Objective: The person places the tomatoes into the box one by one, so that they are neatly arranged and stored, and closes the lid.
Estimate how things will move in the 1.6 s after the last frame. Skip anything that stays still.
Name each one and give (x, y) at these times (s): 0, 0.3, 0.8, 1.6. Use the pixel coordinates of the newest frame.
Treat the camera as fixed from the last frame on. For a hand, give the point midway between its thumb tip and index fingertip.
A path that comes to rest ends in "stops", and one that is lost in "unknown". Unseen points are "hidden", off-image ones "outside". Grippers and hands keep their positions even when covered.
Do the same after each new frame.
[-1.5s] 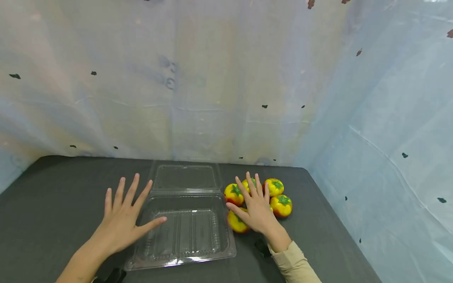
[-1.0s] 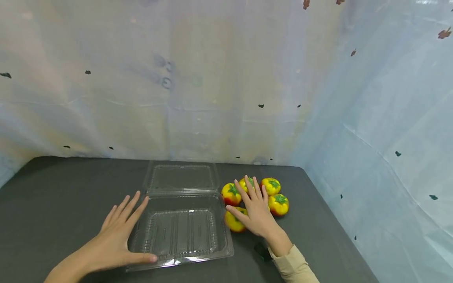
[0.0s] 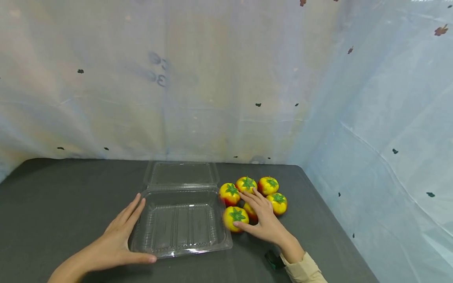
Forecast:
red and yellow tomato: (236, 219) (236, 219) (236, 218) (240, 198)
right hand: (234, 209) (232, 218) (232, 219) (237, 199)

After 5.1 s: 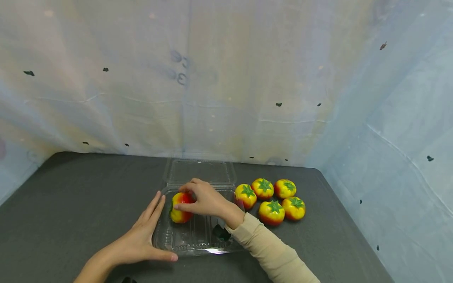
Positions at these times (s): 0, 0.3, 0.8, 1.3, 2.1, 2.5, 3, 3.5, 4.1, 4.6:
red and yellow tomato: (245, 196) (245, 196) (245, 196) (245, 196) (245, 196) (245, 196) (246, 197) (244, 198) (248, 194) (253, 186)
right hand: (173, 200) (170, 202) (174, 203) (189, 199) (221, 190) (234, 186) (242, 190) (241, 195) (244, 194) (251, 185)

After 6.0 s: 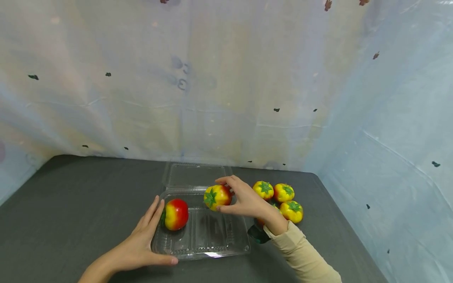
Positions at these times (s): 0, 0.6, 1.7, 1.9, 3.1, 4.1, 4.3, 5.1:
red and yellow tomato: (217, 197) (209, 207) (202, 211) stops
right hand: (213, 197) (201, 205) (196, 207) (196, 208) (210, 206) (246, 200) (251, 202) (259, 207)

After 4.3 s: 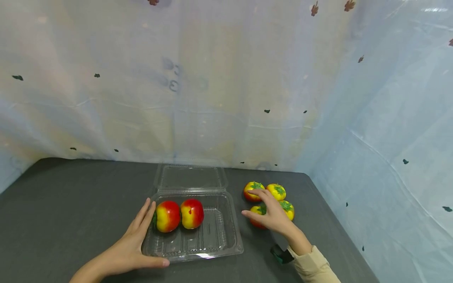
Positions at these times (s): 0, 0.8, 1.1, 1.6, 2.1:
right hand: (243, 203) (251, 207) (250, 211) (250, 217) (250, 210)

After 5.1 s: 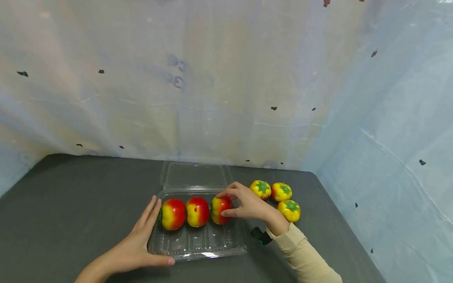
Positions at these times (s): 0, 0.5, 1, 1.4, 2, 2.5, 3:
right hand: (216, 207) (218, 206) (228, 202) (238, 195) (249, 188) stops

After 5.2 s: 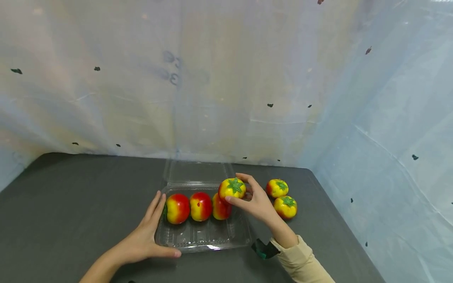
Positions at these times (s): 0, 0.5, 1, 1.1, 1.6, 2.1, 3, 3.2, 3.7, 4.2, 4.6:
red and yellow tomato: (232, 190) (217, 199) (201, 207) (198, 209) (188, 220) (184, 225) (180, 228) (179, 229) stops
right hand: (229, 187) (212, 194) (197, 204) (194, 206) (183, 217) (177, 223) (174, 225) (172, 229) (175, 229) (172, 235) (174, 230)

